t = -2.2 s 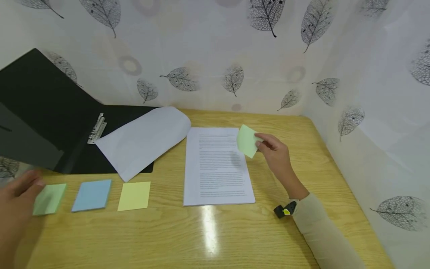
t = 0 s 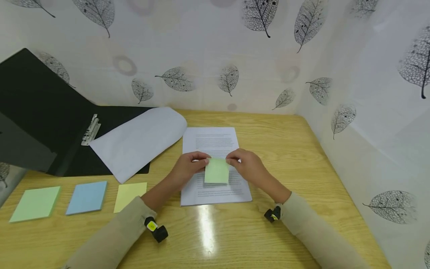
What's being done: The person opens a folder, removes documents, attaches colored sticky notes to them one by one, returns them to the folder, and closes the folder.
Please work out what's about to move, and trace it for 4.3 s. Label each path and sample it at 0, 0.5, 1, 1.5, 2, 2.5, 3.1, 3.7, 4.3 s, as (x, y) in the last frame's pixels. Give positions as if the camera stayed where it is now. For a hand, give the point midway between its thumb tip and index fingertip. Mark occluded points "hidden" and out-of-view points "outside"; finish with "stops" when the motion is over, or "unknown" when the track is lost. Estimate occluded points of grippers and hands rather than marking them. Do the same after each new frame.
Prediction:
left hand: (209, 160) (206, 163) (206, 163) (208, 161) (205, 160) (198, 150) (105, 134) (97, 140) (96, 136)
right hand: (226, 161) (223, 162) (222, 163) (219, 161) (225, 161) (234, 154) stops

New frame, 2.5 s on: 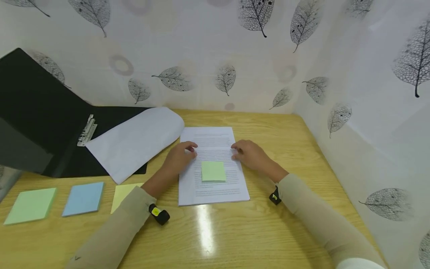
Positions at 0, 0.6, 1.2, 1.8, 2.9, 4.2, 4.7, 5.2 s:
left hand: (195, 149) (101, 134) (93, 140) (92, 137) (128, 141) (231, 181) (200, 156) (183, 152)
right hand: (231, 153) (234, 153) (234, 153) (234, 153) (234, 153) (236, 145) (235, 150) (235, 152)

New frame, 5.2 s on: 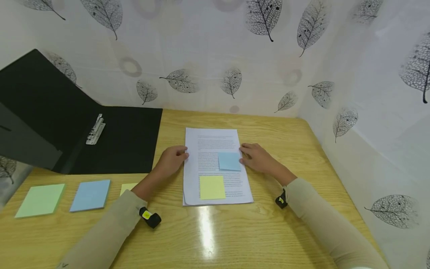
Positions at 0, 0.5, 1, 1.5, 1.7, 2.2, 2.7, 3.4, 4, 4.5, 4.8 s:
stack of printed documents: (216, 165) (218, 165) (218, 164) (220, 153) (220, 154) (229, 153) (228, 155) (235, 155) (245, 153) (238, 155) (230, 156)
black clip folder: (82, 135) (82, 135) (82, 135) (82, 135) (82, 135) (82, 135) (82, 135) (88, 137) (137, 140) (169, 147) (178, 151)
left hand: (188, 153) (192, 144) (192, 146) (189, 138) (186, 138) (93, 136) (19, 151) (43, 148) (109, 153) (146, 164) (155, 172)
right hand: (239, 154) (240, 154) (240, 151) (241, 146) (241, 147) (250, 147) (249, 149) (255, 149) (266, 148) (258, 148) (249, 149)

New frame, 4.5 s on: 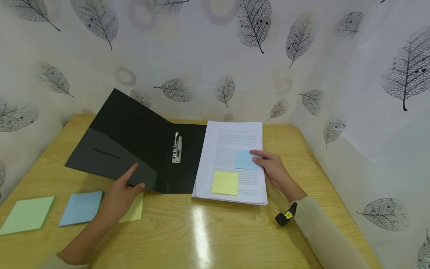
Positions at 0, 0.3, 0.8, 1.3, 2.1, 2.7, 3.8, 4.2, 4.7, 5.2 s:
stack of printed documents: (232, 161) (225, 162) (221, 165) stops
black clip folder: (164, 153) (173, 157) (179, 162) (179, 162) (180, 162) (179, 162) (180, 165) stops
left hand: (140, 171) (150, 179) (155, 184) (155, 185) (155, 185) (155, 186) (184, 142) (192, 137) (191, 145) (190, 156)
right hand: (251, 155) (243, 156) (237, 157) (236, 157) (236, 155) (240, 159) unknown

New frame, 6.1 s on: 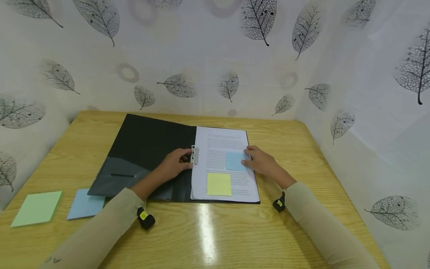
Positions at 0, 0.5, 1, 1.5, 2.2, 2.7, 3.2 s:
black clip folder: (183, 162) (183, 162) (182, 162) (183, 161) (183, 160) (192, 155) hidden
left hand: (192, 157) (152, 145) (109, 153) (104, 146) (138, 129) (188, 147) unknown

